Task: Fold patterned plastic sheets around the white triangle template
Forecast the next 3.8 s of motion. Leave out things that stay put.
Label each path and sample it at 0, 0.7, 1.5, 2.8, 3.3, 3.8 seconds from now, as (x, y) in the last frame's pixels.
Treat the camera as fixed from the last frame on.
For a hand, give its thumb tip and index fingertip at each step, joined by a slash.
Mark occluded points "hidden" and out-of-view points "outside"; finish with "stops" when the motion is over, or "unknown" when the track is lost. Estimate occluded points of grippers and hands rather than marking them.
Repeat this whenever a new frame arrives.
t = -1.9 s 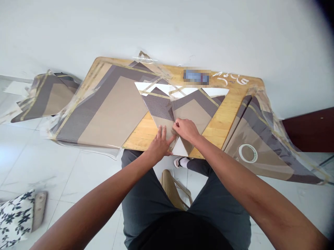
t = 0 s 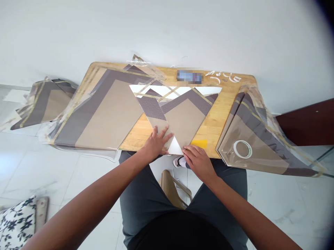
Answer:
yellow plastic scraper: (199, 144) (199, 144) (196, 158) (180, 162) (194, 126) (209, 98)
left hand: (167, 153)/(172, 134) (165, 117)/(161, 111) (166, 118)/(163, 108) (167, 125)/(163, 109) (165, 123)/(161, 108) (165, 123)/(162, 108)
right hand: (186, 156)/(180, 150) (188, 157)/(179, 150) (204, 162)/(197, 153) (187, 164)/(179, 161) (197, 125)/(197, 125) (213, 84)/(213, 82)

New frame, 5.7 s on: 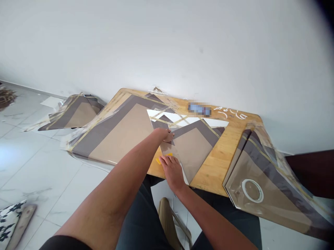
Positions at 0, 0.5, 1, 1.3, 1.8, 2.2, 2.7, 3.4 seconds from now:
brown patterned plastic sheet: hidden hidden (184, 143) (185, 145) (185, 145) (186, 146) (187, 152) (194, 168)
white triangle template: (184, 139) (184, 139) (184, 139) (184, 139) (184, 139) (186, 143) (188, 147) (198, 157)
yellow plastic scraper: (164, 159) (169, 177) (188, 186) (207, 172) (214, 176) stops
right hand: (164, 163)/(159, 158) (178, 178)/(168, 172) (193, 193)/(185, 183) (213, 183)/(207, 171) (198, 192)/(197, 182) (193, 185)/(194, 177) (190, 188)/(196, 182) (209, 193)/(205, 202)

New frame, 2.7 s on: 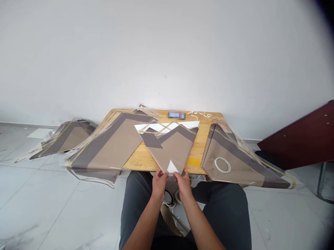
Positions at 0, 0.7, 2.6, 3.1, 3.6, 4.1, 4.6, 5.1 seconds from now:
brown patterned plastic sheet: (169, 146) (170, 151) (182, 163) (169, 161) (173, 164) stops
white triangle template: (169, 142) (169, 140) (169, 140) (169, 140) (172, 168) (171, 168) stops
left hand: (170, 170)/(166, 169) (164, 168)/(162, 178) (169, 145)/(177, 153) (167, 163)/(173, 167) (162, 181)/(163, 177) stops
right hand: (174, 171)/(180, 168) (182, 165)/(182, 174) (131, 150)/(161, 158) (188, 172)/(187, 178) (183, 183)/(184, 181) stops

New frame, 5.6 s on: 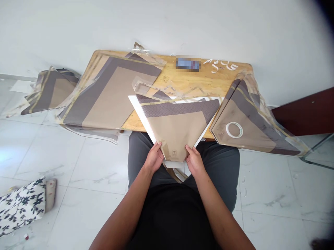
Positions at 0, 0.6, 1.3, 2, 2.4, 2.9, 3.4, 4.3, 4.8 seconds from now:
brown patterned plastic sheet: (175, 126) (187, 117) (249, 86) hidden outside (308, 115) (284, 121) (289, 99) (289, 99)
white triangle template: (174, 129) (181, 136) (181, 136) (181, 136) (181, 136) (181, 136) (177, 128) (175, 128) (171, 129)
white tape roll: (234, 130) (234, 129) (201, 129) (193, 128) (189, 128) (189, 128) (189, 128) (187, 127) (218, 121)
left hand: (163, 142)/(165, 138) (164, 140)/(164, 133) (165, 124)/(167, 116) (194, 124)/(194, 117) (225, 123)/(223, 117) (157, 153)/(149, 146) (161, 151)/(162, 148) (162, 149)/(160, 144) (156, 151)/(154, 144)
right hand: (186, 146)/(186, 143) (226, 138)/(231, 131) (200, 134)/(200, 130) (246, 117)/(248, 105) (291, 136)/(296, 131) (245, 137)/(246, 140) (246, 140)/(251, 143) (189, 130)/(187, 127) (211, 128)/(209, 126)

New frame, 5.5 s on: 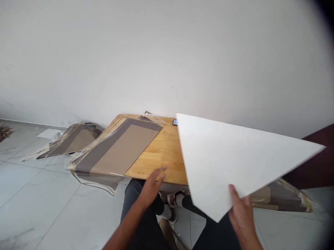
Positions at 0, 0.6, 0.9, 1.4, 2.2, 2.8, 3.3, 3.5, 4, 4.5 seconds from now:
white triangle template: (230, 160) (255, 180) (257, 181) (250, 173) (246, 169) stops
white tape roll: (216, 173) (220, 176) (220, 176) (220, 176) (220, 176) (219, 174) (215, 169) (201, 174) (191, 201) (192, 199)
brown patterned plastic sheet: (120, 149) (121, 150) (129, 153) (135, 159) (143, 156) (145, 154) stops
left hand: (165, 176)/(164, 168) (137, 162)/(139, 156) (138, 174)/(143, 166) (136, 183)/(146, 177) (151, 178)/(154, 172) (151, 173)/(153, 170) (150, 173)/(152, 169) (164, 178)/(166, 174) (186, 206)/(186, 203) (186, 204)/(187, 203)
right hand: (229, 186)/(236, 180) (258, 194)/(264, 193) (258, 196)/(264, 195) (251, 191)/(259, 189) (251, 193)/(252, 190) (219, 179)/(220, 177) (214, 176)/(215, 177) (205, 184)/(204, 183) (189, 212)/(188, 211) (190, 209)/(189, 207)

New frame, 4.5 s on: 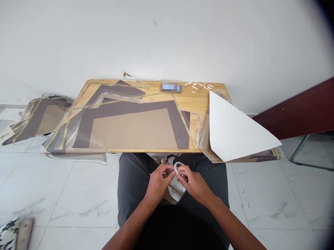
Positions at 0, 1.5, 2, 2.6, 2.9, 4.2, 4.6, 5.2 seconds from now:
white tape roll: (180, 169) (195, 142) (196, 142) (196, 144) hidden (220, 138) stops
left hand: (175, 173)/(175, 171) (169, 147)/(170, 148) (168, 147)/(169, 148) (181, 156)/(186, 148) (179, 160)/(187, 150) (162, 156)/(168, 146) (160, 157)/(167, 147) (160, 158)/(166, 150)
right hand: (178, 176)/(178, 174) (187, 147)/(188, 146) stops

